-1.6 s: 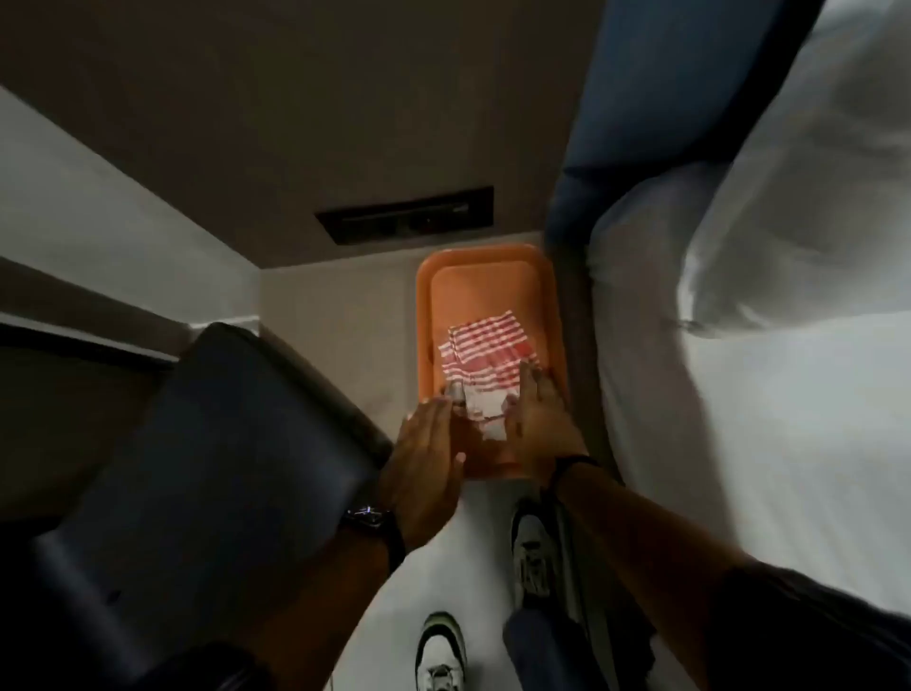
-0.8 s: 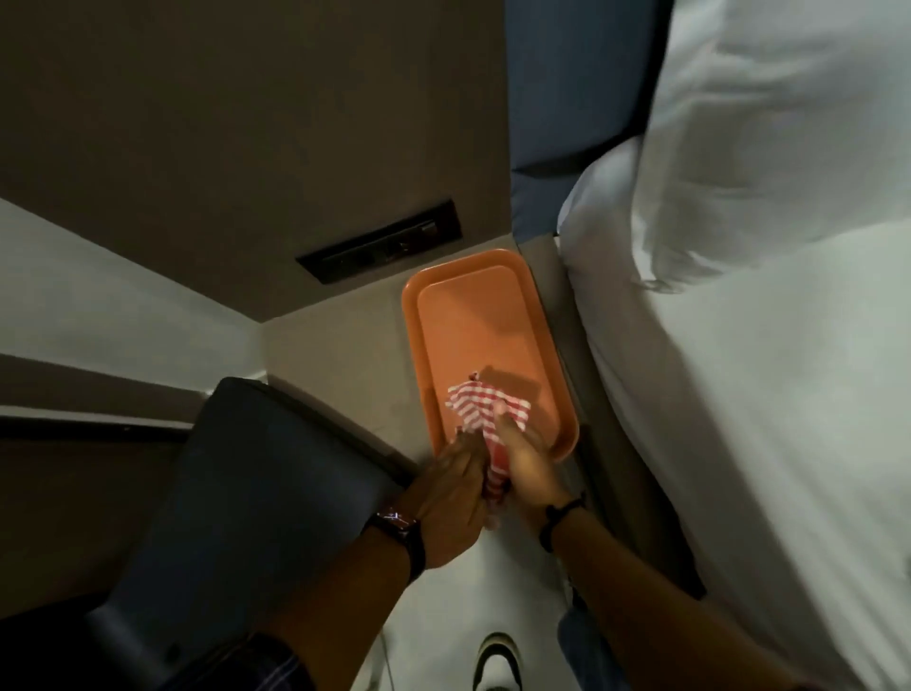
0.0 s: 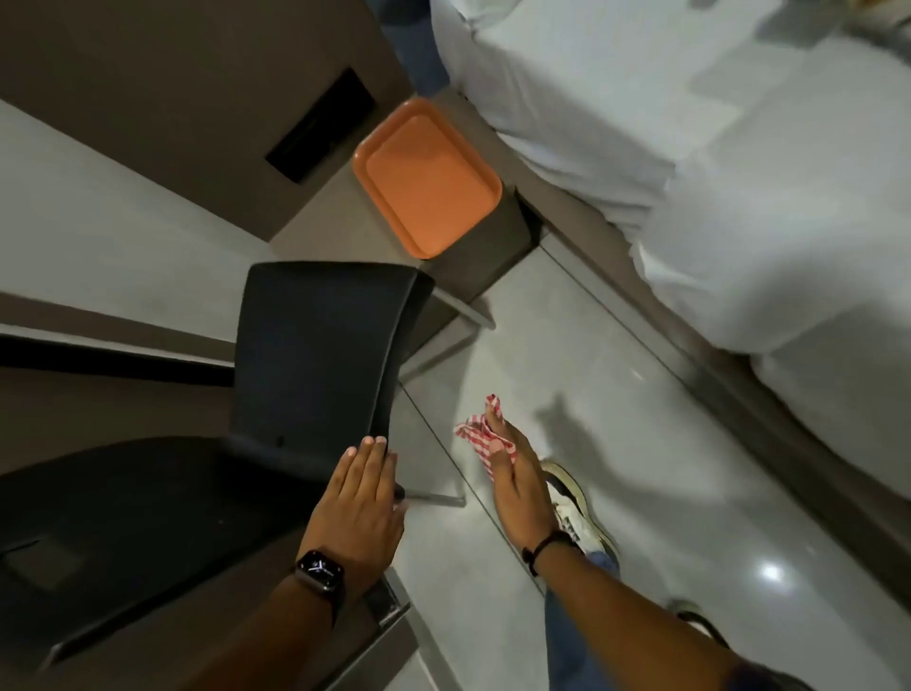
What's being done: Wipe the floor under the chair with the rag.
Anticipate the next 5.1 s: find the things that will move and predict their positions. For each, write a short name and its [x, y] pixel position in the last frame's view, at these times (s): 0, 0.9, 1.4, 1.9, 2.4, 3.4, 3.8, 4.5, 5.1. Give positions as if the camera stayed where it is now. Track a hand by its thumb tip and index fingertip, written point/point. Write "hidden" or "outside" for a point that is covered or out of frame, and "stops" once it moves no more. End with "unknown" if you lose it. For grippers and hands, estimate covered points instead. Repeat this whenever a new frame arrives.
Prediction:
red and white checked rag: [483, 435] [443, 497] [446, 489] [459, 500] [447, 494] [456, 502] [437, 492] [431, 489] [428, 486]
left hand: [407, 499]/[389, 445] [405, 511]/[401, 472] [405, 505]/[398, 471] [408, 497]/[401, 462] [393, 509]/[391, 477] [387, 505]/[397, 469] [400, 503]/[406, 466] [386, 499]/[400, 460] [389, 501]/[399, 459]
right hand: [493, 442]/[487, 409] [420, 489]/[409, 488] [443, 489]/[437, 479] [445, 495]/[435, 487] [425, 486]/[417, 476] [451, 493]/[438, 491] [399, 483]/[408, 460] [406, 478]/[401, 468] [398, 468]/[387, 473]

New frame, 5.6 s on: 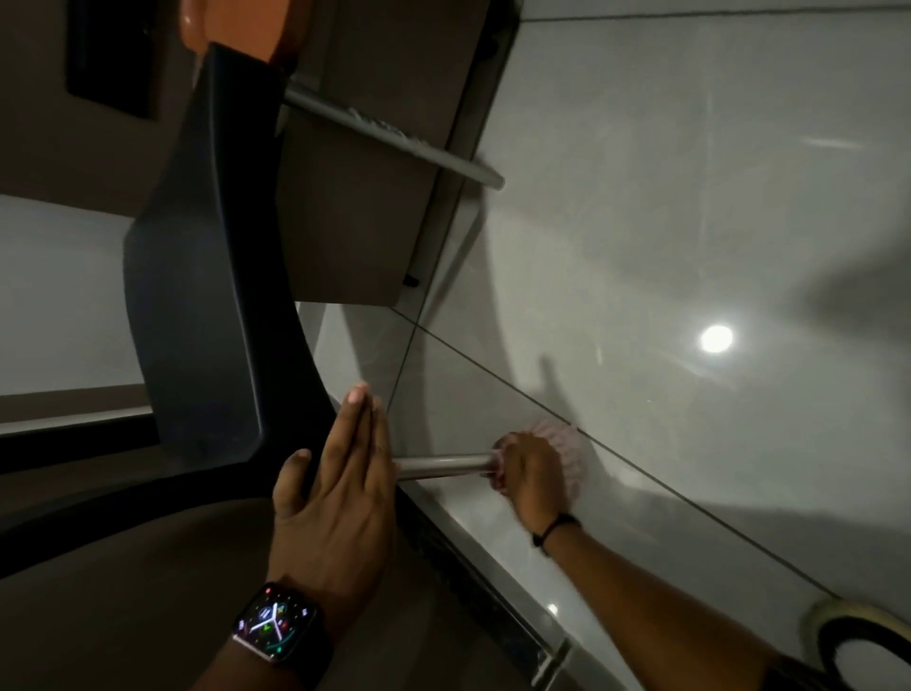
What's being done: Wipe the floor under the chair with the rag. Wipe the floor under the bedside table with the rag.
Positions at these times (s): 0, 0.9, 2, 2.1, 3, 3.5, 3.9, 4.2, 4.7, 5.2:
red and white checked rag: [548, 450] [438, 425] [390, 100] [427, 130] [438, 129] [469, 180] [401, 108] [437, 135] [380, 97] [413, 109]
left hand: [368, 490]/[368, 409] [384, 483]/[380, 391] [262, 64]/[256, 52] [267, 68]/[259, 51] [283, 64]/[277, 54] [285, 71]/[278, 60] [277, 65]/[266, 40] [285, 74]/[276, 51] [281, 92]/[273, 49] [282, 81]/[270, 39]
right hand: [505, 439]/[493, 466] [459, 399]/[436, 404] [348, 100]/[345, 103] [393, 125]/[387, 134] [399, 139]/[395, 131] [451, 163]/[462, 163] [360, 118]/[367, 80] [407, 132]/[398, 131] [318, 101]/[318, 122] [379, 138]/[361, 126]

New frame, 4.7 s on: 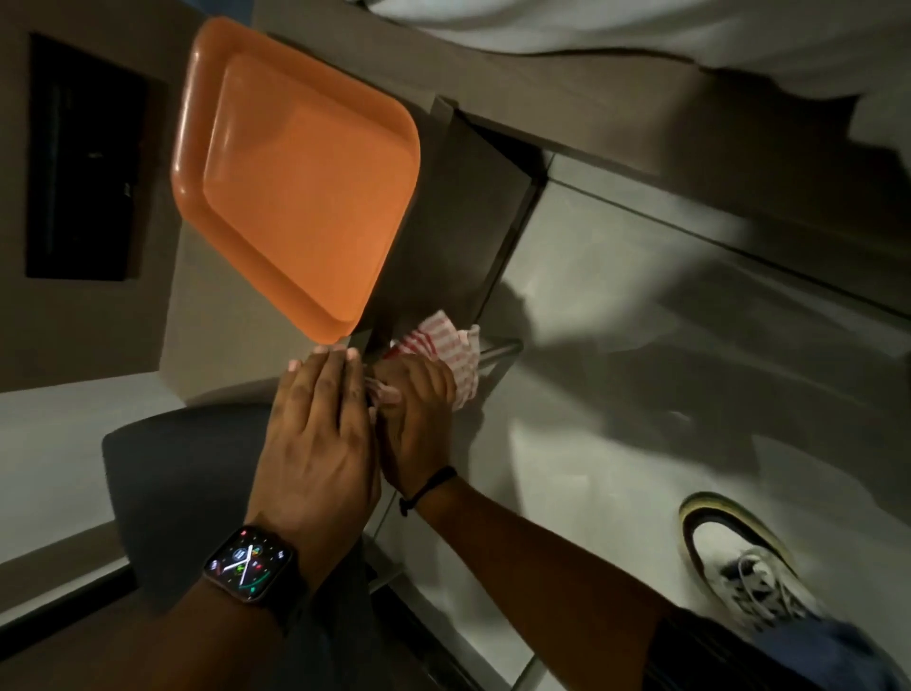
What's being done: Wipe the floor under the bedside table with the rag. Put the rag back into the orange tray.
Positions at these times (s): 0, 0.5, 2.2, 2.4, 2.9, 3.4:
red and white checked rag: [438, 355] [464, 346] [441, 350] [486, 347] [428, 352] outside
left hand: [361, 427]/[343, 360] [360, 413]/[339, 350] [357, 393]/[321, 359] [358, 399]/[328, 358] [334, 388]/[322, 350] outside
right hand: [378, 378]/[365, 368] [429, 378]/[407, 356] [404, 386]/[389, 361] [463, 349]/[448, 364] [452, 348]/[425, 357] outside

